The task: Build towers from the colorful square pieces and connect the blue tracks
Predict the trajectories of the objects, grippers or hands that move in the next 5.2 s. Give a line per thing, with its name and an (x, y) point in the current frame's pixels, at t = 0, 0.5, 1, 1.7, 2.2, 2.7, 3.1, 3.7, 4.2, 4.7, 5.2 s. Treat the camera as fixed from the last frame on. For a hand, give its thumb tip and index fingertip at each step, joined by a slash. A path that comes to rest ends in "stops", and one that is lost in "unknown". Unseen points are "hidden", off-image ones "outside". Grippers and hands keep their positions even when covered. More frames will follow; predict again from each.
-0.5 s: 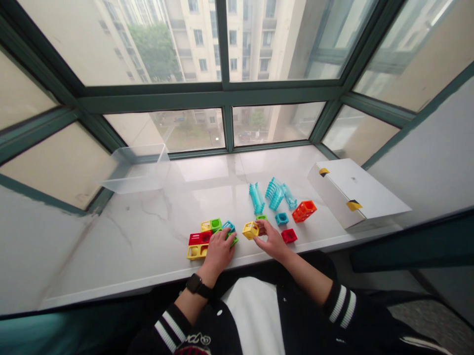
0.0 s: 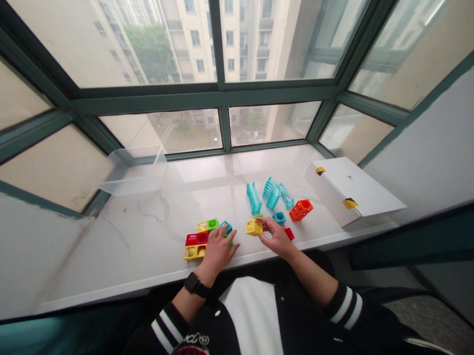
yellow square block: (254, 228) (244, 233) (250, 231) (264, 238) stops
green square block: (227, 242) (227, 242) (227, 242) (227, 242) (227, 242) (227, 242) (227, 242) (227, 242) (225, 242) (240, 228) (241, 225)
left hand: (237, 243)/(237, 232) (240, 233)/(242, 227) (246, 240)/(241, 226) (231, 235)/(231, 230) (228, 234)/(228, 230) (212, 230)/(212, 226) (196, 229)/(196, 224) (210, 231)/(209, 222) (217, 230)/(217, 223) (213, 232)/(218, 222) (238, 238)/(232, 220)
right hand: (260, 234)/(256, 220) (252, 240)/(247, 225) (255, 236)/(251, 222) (269, 243)/(259, 232) (270, 244)/(263, 235) (270, 244)/(263, 234) (271, 244)/(263, 232) (256, 239)/(252, 234) (231, 253)/(229, 246) (245, 234)/(248, 230) (249, 227)/(249, 219)

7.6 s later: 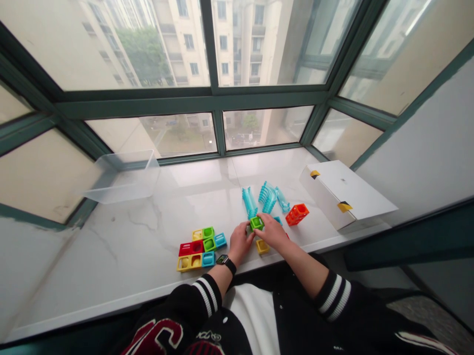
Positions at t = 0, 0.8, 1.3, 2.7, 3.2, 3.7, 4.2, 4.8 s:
blue square block: (220, 240) (220, 240) (220, 240) (220, 240) (220, 240) (220, 242) (226, 241) (246, 231)
left hand: (253, 233)/(251, 224) (252, 233)/(252, 222) (252, 233)/(252, 222) (171, 249)/(168, 241) (184, 248)/(184, 240) (211, 238)/(210, 228) (209, 239)/(210, 228) (207, 237)/(208, 228)
right hand: (256, 229)/(255, 215) (256, 229)/(256, 215) (256, 229)/(256, 215) (256, 228)/(255, 214) (257, 226)/(256, 212) (226, 249)/(221, 232) (229, 247)/(227, 237) (247, 239)/(247, 226)

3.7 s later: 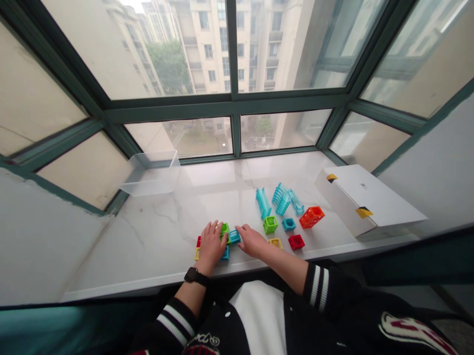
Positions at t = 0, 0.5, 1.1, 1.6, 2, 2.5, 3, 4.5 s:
blue square block: (234, 237) (240, 236) (260, 225) (254, 230) (256, 230) (257, 232) (266, 233) (290, 220)
left hand: (226, 233)/(224, 223) (224, 234)/(224, 224) (222, 232)/(223, 223) (255, 240)/(252, 227) (256, 239)/(249, 225) (258, 242)/(252, 228) (266, 245)/(263, 228) (299, 244)/(294, 234)
right hand: (239, 245)/(234, 228) (242, 242)/(241, 233) (261, 234)/(261, 223) (258, 239)/(255, 225) (257, 239)/(253, 228) (258, 241)/(258, 222) (264, 243)/(266, 222) (286, 225)/(291, 213)

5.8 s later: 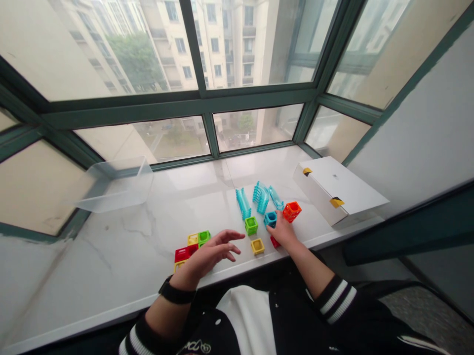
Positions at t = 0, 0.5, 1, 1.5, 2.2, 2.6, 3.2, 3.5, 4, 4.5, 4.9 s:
green square block: (204, 237) (204, 237) (204, 237) (204, 237) (204, 237) (214, 242) (221, 245) (221, 241) (227, 239) (225, 246) (227, 245)
left hand: (236, 246)/(240, 236) (169, 261)/(170, 251) (169, 259)/(168, 252) (184, 258)/(183, 247) (211, 246)/(203, 232) (213, 247)/(211, 232) (211, 244)/(209, 230) (210, 243)/(206, 229) (205, 238)/(201, 227) (225, 242)/(225, 242) (222, 241)/(224, 239)
right hand: (269, 225)/(274, 211) (269, 225)/(274, 211) (269, 225)/(274, 209) (273, 226)/(272, 211) (236, 251)/(223, 241) (226, 245)/(221, 245) (231, 245)/(229, 244) (235, 240)/(231, 240) (236, 236)/(236, 234) (230, 244)/(230, 243) (233, 246)/(234, 235)

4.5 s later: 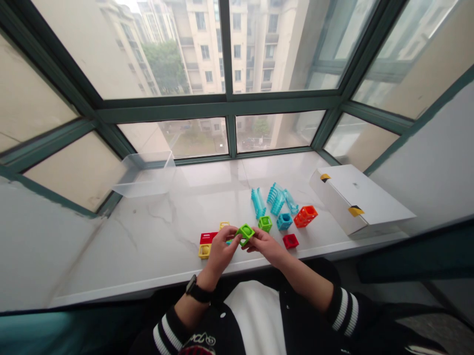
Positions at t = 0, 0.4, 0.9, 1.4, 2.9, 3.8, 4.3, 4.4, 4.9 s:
green square block: (246, 234) (246, 235) (252, 237) (285, 211) (266, 218) stops
left hand: (241, 234)/(241, 234) (239, 233)/(240, 232) (247, 233)/(248, 235) (258, 230)/(254, 218) (263, 230)/(262, 223) (207, 233)/(206, 229) (199, 246)/(198, 238) (208, 242)/(209, 234) (223, 234)/(225, 227)
right hand: (246, 236)/(244, 236) (248, 239)/(248, 230) (251, 248)/(246, 228) (281, 219)/(288, 202) (264, 222)/(269, 210) (265, 223)/(269, 210) (266, 223)/(262, 215) (257, 231)/(250, 228) (231, 260)/(227, 253)

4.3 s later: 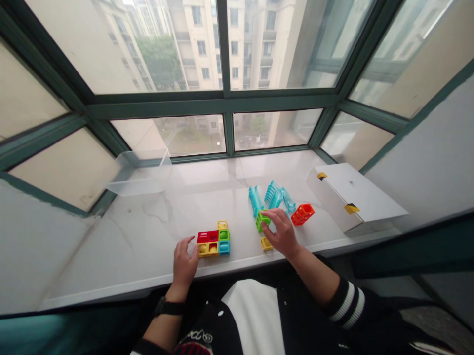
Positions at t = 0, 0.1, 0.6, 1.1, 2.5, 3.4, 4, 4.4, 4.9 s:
blue square block: (224, 247) (224, 247) (224, 248) (228, 247) (250, 229) (249, 231) (296, 218) (286, 213) (284, 213)
yellow square block: (213, 248) (213, 248) (217, 250) (220, 250) (199, 231) (236, 242) (263, 241) (278, 239) (279, 238)
left hand: (197, 245)/(196, 237) (206, 241)/(207, 233) (220, 233)/(223, 226) (220, 232)/(222, 227) (205, 227)/(203, 219) (248, 242)/(246, 228) (275, 244)/(274, 236) (286, 245)/(289, 235) (287, 243)/(288, 237)
right hand: (264, 222)/(260, 213) (255, 229)/(248, 227) (229, 258)/(225, 251) (232, 253)/(231, 252) (256, 234)/(258, 233) (248, 243)/(250, 221) (288, 226)/(293, 212) (282, 218)/(288, 206) (280, 218)/(287, 207)

